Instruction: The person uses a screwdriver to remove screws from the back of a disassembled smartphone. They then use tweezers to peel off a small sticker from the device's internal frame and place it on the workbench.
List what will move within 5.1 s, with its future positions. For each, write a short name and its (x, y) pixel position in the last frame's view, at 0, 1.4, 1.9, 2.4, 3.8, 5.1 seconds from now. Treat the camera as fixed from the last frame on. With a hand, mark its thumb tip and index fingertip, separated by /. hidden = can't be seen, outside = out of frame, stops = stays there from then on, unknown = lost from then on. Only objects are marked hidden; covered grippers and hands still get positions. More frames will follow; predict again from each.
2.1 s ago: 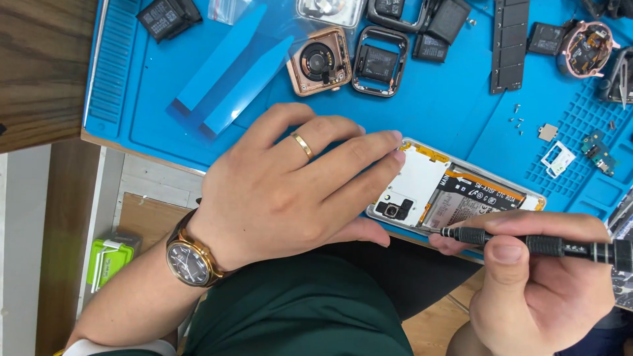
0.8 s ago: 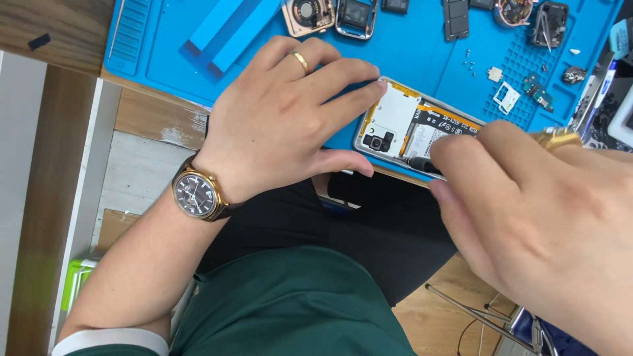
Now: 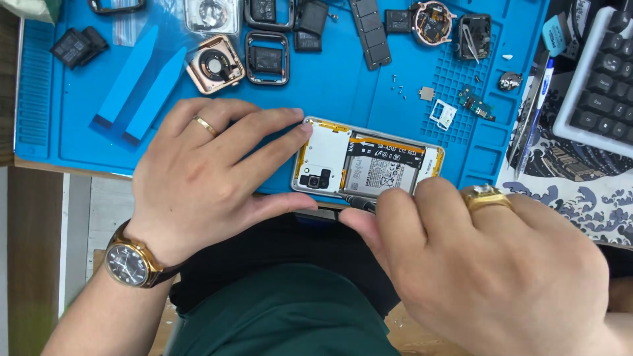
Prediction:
black precision screwdriver: (364, 204) (387, 180) (375, 179) (371, 189) (351, 192) (496, 89)
left hand: (319, 204)/(302, 127) (312, 204)/(286, 148) (300, 193)/(281, 147) (298, 190)/(281, 149) (275, 152)/(265, 156) (315, 209)/(298, 157)
right hand: (340, 224)/(431, 249) (370, 175)/(389, 170) (346, 174)/(371, 168) (339, 188)/(362, 181) (362, 230)/(364, 181) (482, 75)/(478, 83)

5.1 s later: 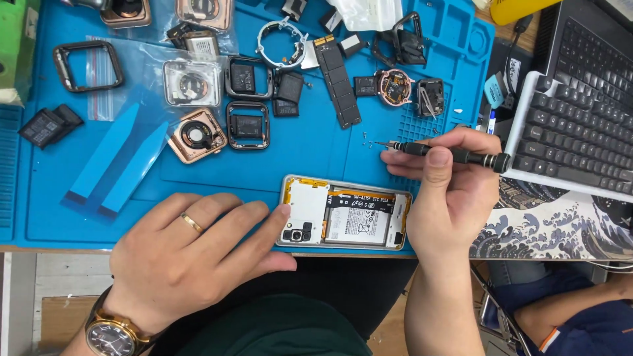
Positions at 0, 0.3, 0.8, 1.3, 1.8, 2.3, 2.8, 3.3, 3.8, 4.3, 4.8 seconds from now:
black precision screwdriver: (450, 155) (493, 192) (487, 235) (480, 219) (474, 218) (452, 199) (439, 202) (431, 205) (442, 202) (453, 209) (461, 211)
right hand: (438, 148)/(435, 146) (495, 191)/(485, 178) (491, 236)/(474, 228) (477, 217)/(460, 207) (467, 216)/(450, 206) (439, 209)/(447, 180) (440, 214)/(502, 226) (447, 227)/(451, 196) (436, 220)/(499, 233) (451, 226)/(462, 210) (445, 224)/(456, 194)

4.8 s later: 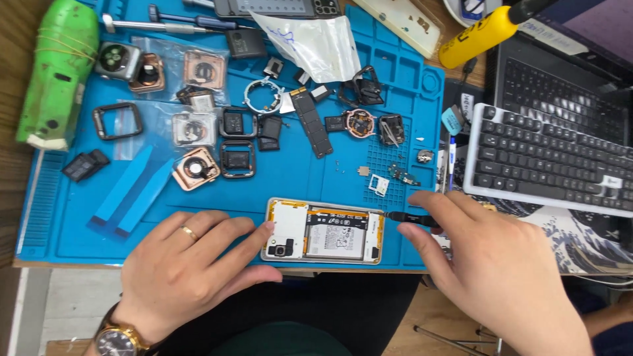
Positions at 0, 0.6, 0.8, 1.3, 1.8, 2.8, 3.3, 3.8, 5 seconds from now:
black precision screwdriver: (419, 220) (403, 186) (397, 185) (457, 205) (452, 236) (421, 221) hidden hidden (462, 241)
left hand: (283, 274)/(265, 230) (279, 273)/(262, 228) (280, 273)/(263, 229) (276, 275)/(264, 228) (281, 278)/(268, 229) (284, 272)/(265, 221) (290, 285)/(275, 234) (294, 284)/(280, 232) (307, 275)/(297, 195)
right hand: (405, 231)/(416, 206) (392, 179)/(395, 178) (384, 180)/(369, 189) (454, 200)/(446, 198) (452, 231)/(433, 230) (406, 214)/(406, 210) (389, 253)/(396, 240) (400, 246)/(401, 221) (432, 235)/(438, 224)

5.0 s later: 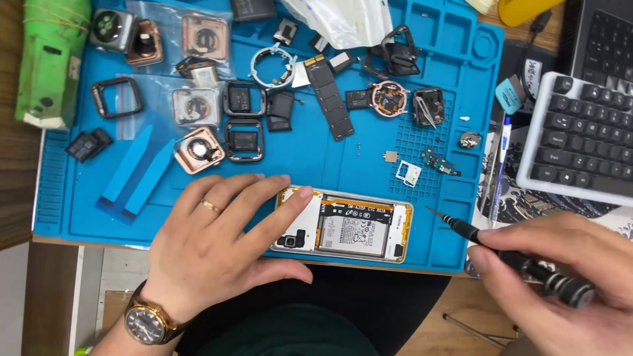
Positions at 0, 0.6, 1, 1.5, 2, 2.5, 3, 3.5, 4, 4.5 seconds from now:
black precision screwdriver: (509, 257) (421, 166) (502, 227) (490, 239) (486, 245) (484, 248) (463, 269) (432, 255) (428, 251) (439, 254)
left hand: (317, 277)/(307, 189) (311, 270)/(298, 186) (313, 267)/(298, 186) (312, 267)/(294, 187) (311, 268)/(294, 186) (312, 266)/(293, 187) (309, 269)/(293, 192) (307, 273)/(292, 196) (306, 269)/(292, 200) (308, 267)/(295, 200)
right hand: (470, 245)/(479, 233) (406, 160)/(408, 157) (508, 222)/(499, 215) (492, 236)/(476, 227) (487, 242)/(465, 236) (482, 246)/(458, 244) (431, 264)/(439, 257) (424, 275)/(485, 283) (440, 272)/(458, 250) (434, 273)/(484, 275)

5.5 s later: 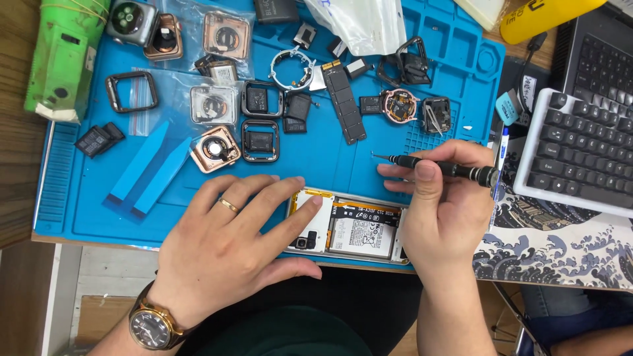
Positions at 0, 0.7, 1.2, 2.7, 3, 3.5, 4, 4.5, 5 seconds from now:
black precision screwdriver: (440, 167) (378, 276) (368, 278) (452, 298) (442, 290) (429, 287) (429, 284) (427, 272) (424, 277)
left hand: (328, 273)/(315, 202) (296, 265)/(289, 240) (285, 259)/(283, 248) unknown
right hand: (428, 163)/(421, 161) (365, 275)/(374, 252) (355, 280)/(368, 252) (434, 301)/(434, 286) (426, 291)/(418, 280) (442, 301)/(450, 286) (437, 298)/(475, 309) (430, 294)/(473, 306) (420, 291)/(469, 305)

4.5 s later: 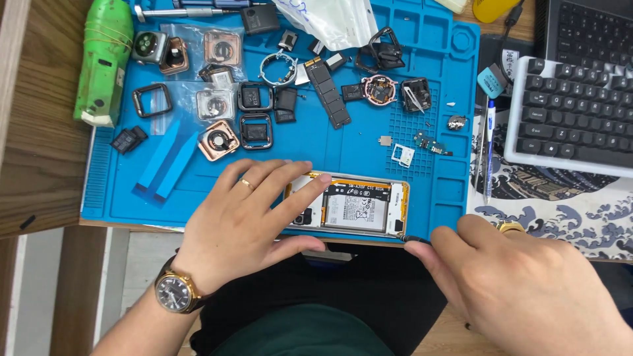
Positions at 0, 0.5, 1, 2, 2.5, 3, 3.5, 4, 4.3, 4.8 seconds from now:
black precision screwdriver: (417, 240) (411, 241) (411, 242) (415, 244) (419, 245) (488, 237) (412, 137) (481, 220) (478, 230) (473, 236)
left hand: (327, 249)/(325, 178) (325, 239)/(322, 173) (329, 240)/(326, 179) stops
right hand: (422, 260)/(464, 268) (409, 254)/(455, 263) (416, 259)/(448, 257) (412, 267)/(435, 247) (410, 262)/(464, 276) (442, 223)/(450, 214) (394, 129)/(408, 129) (474, 213)/(475, 215) (467, 225)/(462, 226) (456, 233)/(461, 229)

